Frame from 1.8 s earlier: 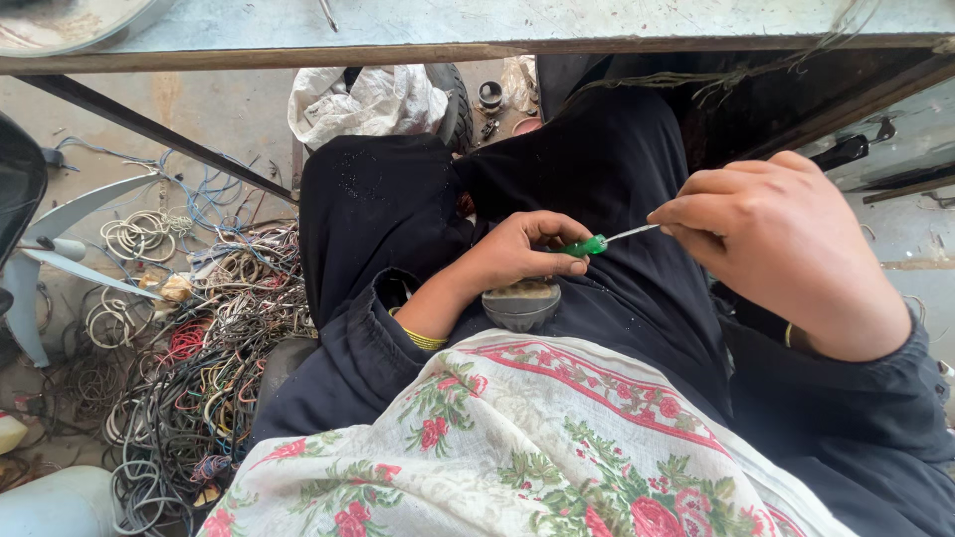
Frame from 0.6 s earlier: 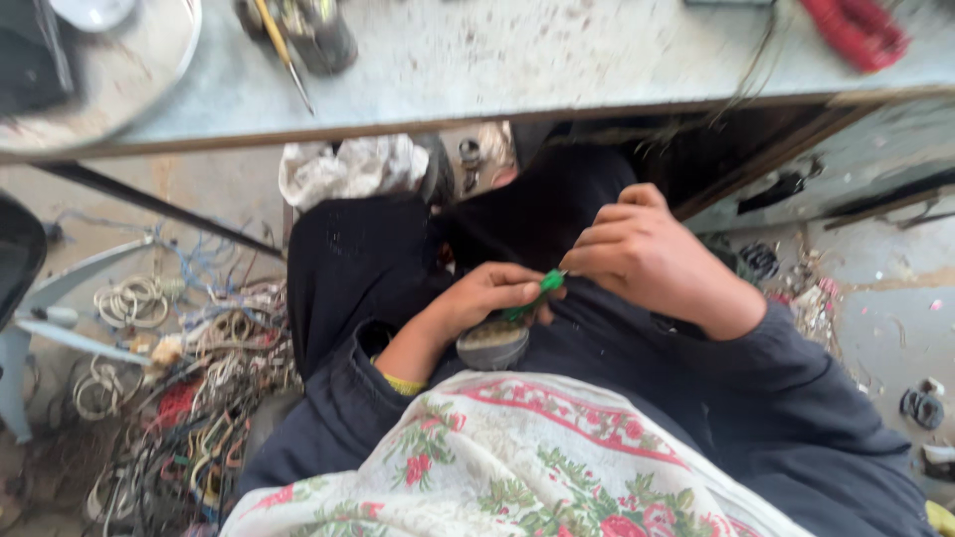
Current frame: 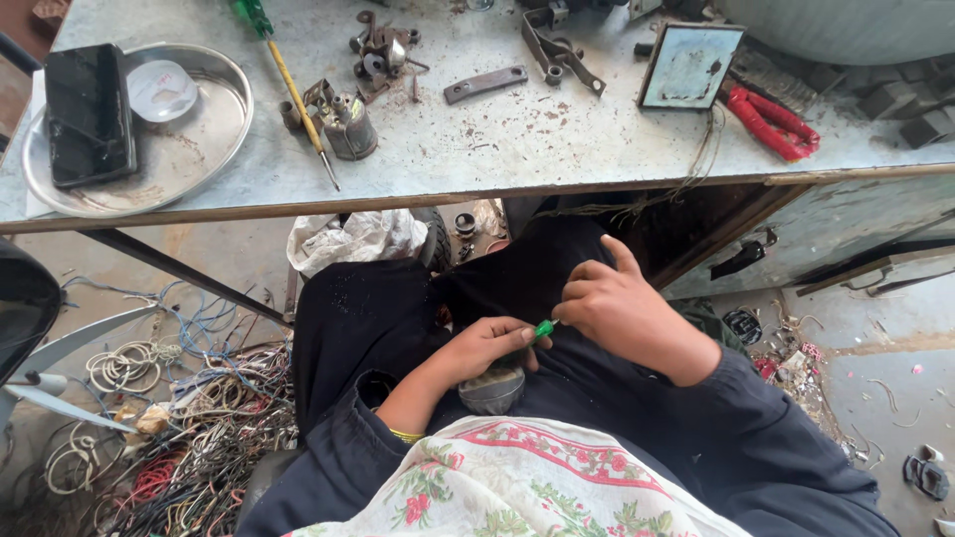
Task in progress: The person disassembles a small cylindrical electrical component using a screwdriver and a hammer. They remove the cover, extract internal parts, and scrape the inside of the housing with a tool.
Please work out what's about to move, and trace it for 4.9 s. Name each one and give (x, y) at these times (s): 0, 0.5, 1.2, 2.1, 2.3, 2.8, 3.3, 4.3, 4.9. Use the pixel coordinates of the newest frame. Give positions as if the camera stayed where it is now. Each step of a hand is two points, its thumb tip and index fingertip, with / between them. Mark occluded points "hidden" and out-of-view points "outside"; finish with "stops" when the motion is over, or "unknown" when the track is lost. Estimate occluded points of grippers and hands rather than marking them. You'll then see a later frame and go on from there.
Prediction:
green-handled screwdriver: (545, 328) (545, 296) (571, 291) (436, 379) (438, 385) (448, 384) (444, 391) (470, 352) (462, 351)
round gray finned LED lamp: (491, 388) (489, 387) (438, 279) (323, 303) (317, 313) (309, 322) (342, 329) (343, 302) (358, 307)
left hand: (530, 334)/(544, 347) (513, 351)/(541, 359) (411, 259)/(455, 246) (253, 300)/(321, 253) (250, 322)/(318, 266) (274, 342)/(328, 278) (330, 350)/(371, 293) (278, 278)/(339, 253) (299, 273)/(363, 267)
right hand: (578, 323)/(560, 316) (566, 301)/(557, 280) (560, 308)/(550, 277) (454, 409)/(414, 355) (452, 408)/(410, 363) (461, 397)/(422, 375) (455, 414)/(410, 369) (485, 375)/(454, 330) (477, 377)/(444, 324)

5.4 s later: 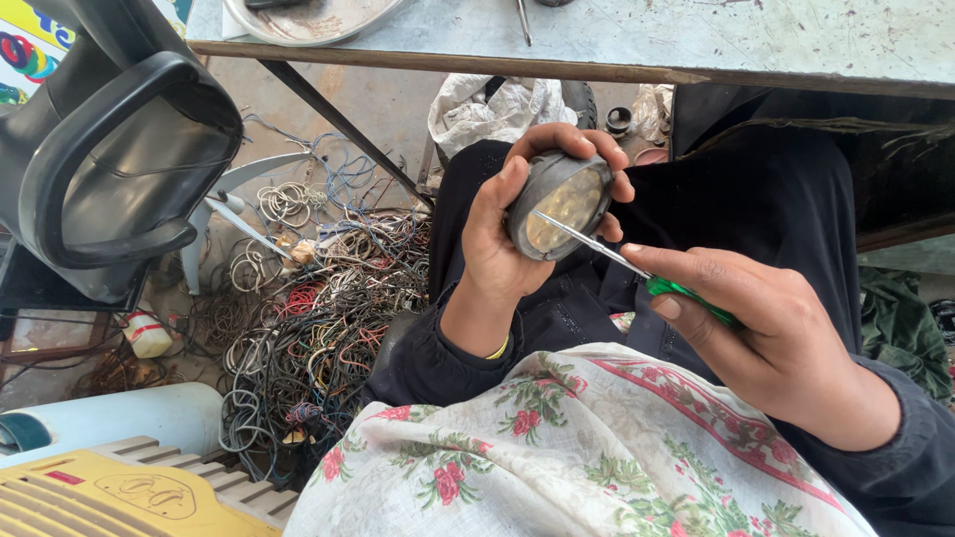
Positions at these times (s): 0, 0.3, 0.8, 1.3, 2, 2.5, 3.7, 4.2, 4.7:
green-handled screwdriver: (648, 277) (653, 276) (647, 243) (708, 208) (814, 195) (874, 216) (735, 234) (741, 235) (737, 185)
round gray finned LED lamp: (560, 204) (559, 201) (561, 190) (549, 183) (645, 243) (649, 250) (671, 234) (665, 238) (647, 209)
left hand: (506, 157)/(577, 165) (512, 160)/(581, 157) (551, 175)/(580, 162) (486, 127)/(562, 131) (697, 274)/(707, 209) (654, 224)/(683, 202) (673, 278)/(658, 141) (691, 307)/(700, 171) (674, 249)/(686, 168)
right hand: (658, 306)/(633, 251) (665, 304)/(639, 251) (687, 291)/(654, 232) (699, 226)/(702, 192) (790, 206)/(773, 200) (904, 204)/(876, 198) (655, 301)/(697, 165) (664, 305)/(697, 181) (720, 244)/(702, 179)

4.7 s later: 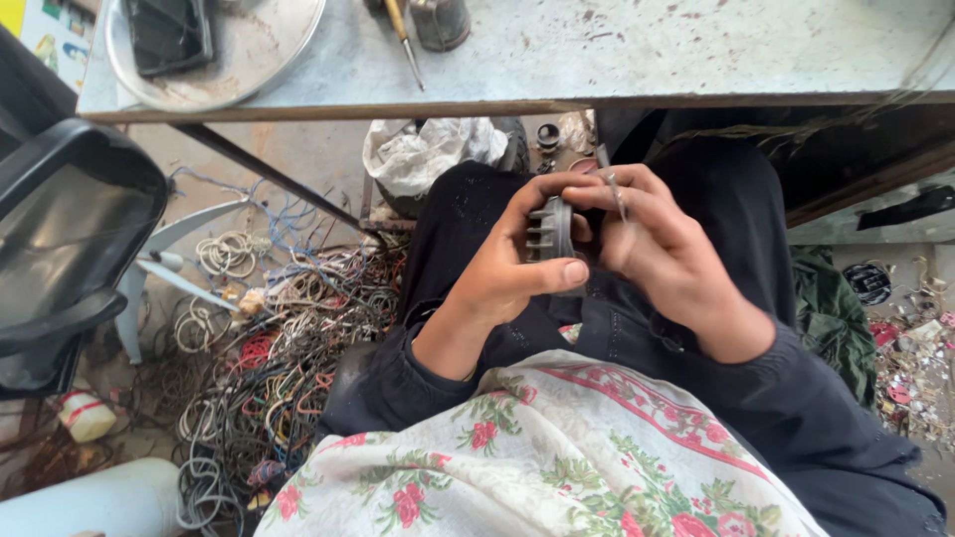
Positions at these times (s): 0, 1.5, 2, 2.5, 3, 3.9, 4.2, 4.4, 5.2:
green-handled screwdriver: (619, 204) (709, 272) (629, 219) (666, 216) (701, 273) (695, 241) (697, 241) (703, 239) (708, 272)
round gray finned LED lamp: (549, 233) (592, 360) (579, 275) hidden hidden (595, 287) (604, 288) (617, 288) (597, 308)
left hand: (576, 268)/(580, 191) (658, 337)/(654, 351) (627, 257)/(630, 229) (630, 246)/(628, 215) (651, 289)/(657, 264) (625, 257)/(637, 243) (638, 263)/(647, 241) (649, 265)/(651, 233) (630, 274)/(646, 283)
right hand: (612, 261)/(591, 201) (827, 196)/(796, 186) (822, 253)/(784, 205) (795, 250)/(759, 199) (777, 299)/(767, 265) (888, 251)/(883, 234) (879, 237)/(882, 237) (881, 218)/(873, 232) (854, 291)/(860, 274)

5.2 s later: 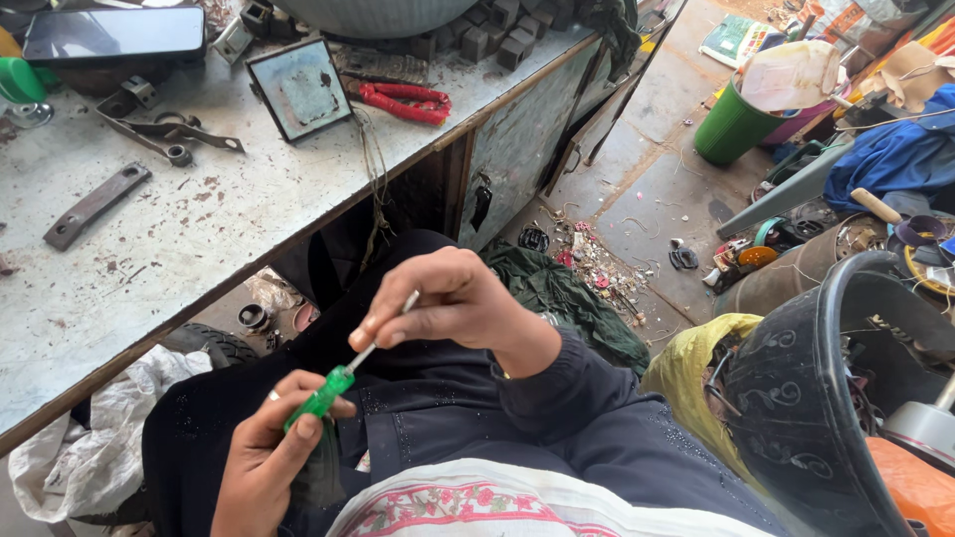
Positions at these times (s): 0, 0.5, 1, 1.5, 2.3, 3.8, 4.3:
green-handled screwdriver: (342, 377) (335, 352) (348, 348) (352, 357) (357, 296) (316, 452) (315, 461)
round gray finned LED lamp: (316, 462) (319, 447) (317, 450) (325, 458) (270, 413) (140, 474) (123, 515)
left hand: (315, 415)/(341, 405) (322, 400)/(308, 378) (332, 402)/(320, 374) (333, 411)/(346, 391) (204, 434)/(248, 353) (77, 473)/(133, 444) (119, 494)/(160, 460)
right hand: (392, 335)/(384, 325) (385, 287)/(380, 286) (405, 280)/(398, 274) (396, 303)/(393, 295) (375, 277)/(342, 294) (337, 458)/(287, 449) (325, 466)/(282, 464)

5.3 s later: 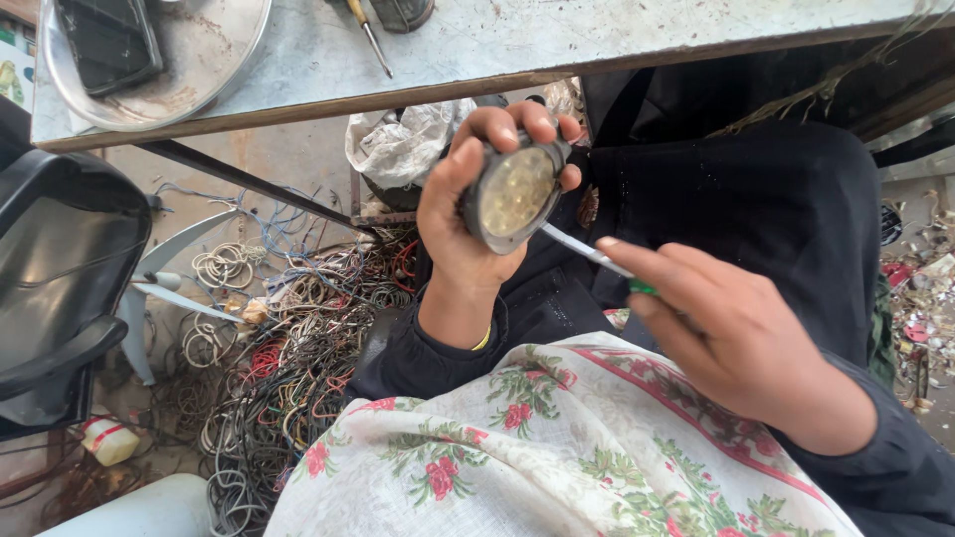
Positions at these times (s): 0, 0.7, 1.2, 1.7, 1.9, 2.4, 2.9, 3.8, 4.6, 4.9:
green-handled screwdriver: (630, 276) (656, 297) (673, 280) (670, 281) (667, 282) (655, 287) (645, 289) (601, 225) (649, 242) (648, 247)
round gray finned LED lamp: (516, 191) (544, 210) (550, 235) (534, 239) (532, 247) (505, 240) (511, 251) (519, 235) (529, 168) (534, 173)
left hand: (465, 149)/(510, 160) (481, 146)/(523, 181) (499, 176)/(565, 152) (473, 194)/(551, 143) (469, 212)/(552, 159) (423, 206)/(498, 173) (441, 233)/(518, 196) (482, 215)/(539, 201) (436, 117)/(532, 130) (436, 120)/(536, 134)
right hand: (634, 303)/(605, 239) (662, 331)/(640, 268) (677, 312)/(658, 244) (677, 313)/(655, 249) (673, 312)/(649, 252) (669, 312)/(637, 254) (665, 297)/(619, 258) (638, 269)/(610, 213) (685, 297)/(665, 235) (684, 303)/(663, 241)

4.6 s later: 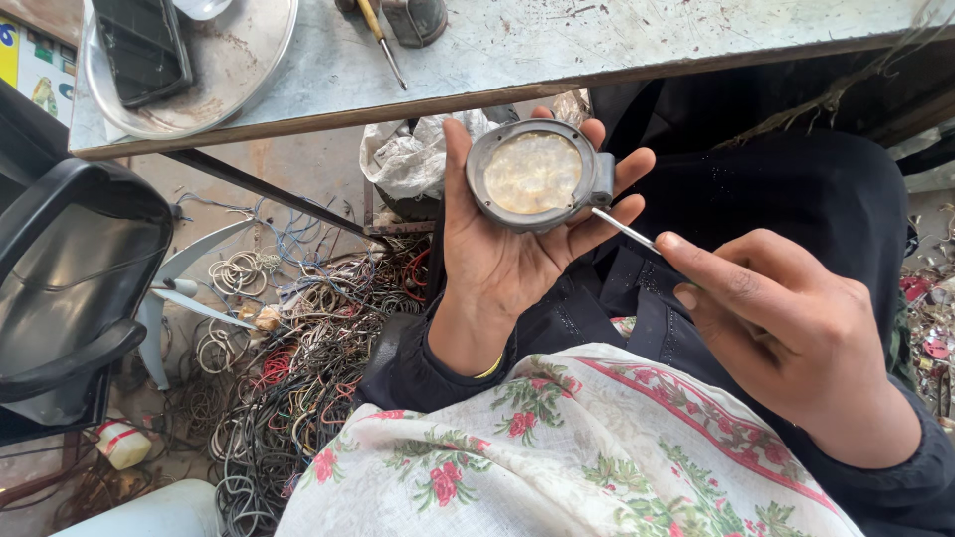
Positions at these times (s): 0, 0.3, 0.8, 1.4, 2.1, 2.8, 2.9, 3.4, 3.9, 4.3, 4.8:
green-handled screwdriver: (651, 246) (649, 251) (648, 252) (640, 216) (769, 241) (756, 234) (747, 255) (690, 361) (744, 242) (745, 136) outside
round gray finned LED lamp: (534, 175) (539, 179) (551, 193) (549, 178) (559, 185) (657, 260) (654, 268) (625, 239) (626, 205) (545, 161) (548, 153)
gray lamp cover ring: hidden hidden hidden hidden hidden (689, 263) (685, 278) (693, 263) (701, 247) (690, 210) outside
left hand: (447, 126)/(537, 138) (447, 129)/(540, 142) (481, 155)/(558, 136) (454, 137)/(560, 122) (461, 159)/(566, 125) (681, 344)/(702, 213) (678, 351)/(701, 238) (602, 190)/(647, 194) (572, 153)/(640, 158) (488, 123)/(542, 114) (483, 122)/(536, 99)
right hand: (687, 299)/(666, 238) (685, 305)/(664, 244) (692, 308)/(657, 255) (675, 265)/(655, 211) (733, 255)/(731, 234) (680, 270)/(727, 237) (685, 288)/(724, 259) (639, 302)/(676, 314) (670, 246)/(695, 231) (685, 184)/(699, 172) outside

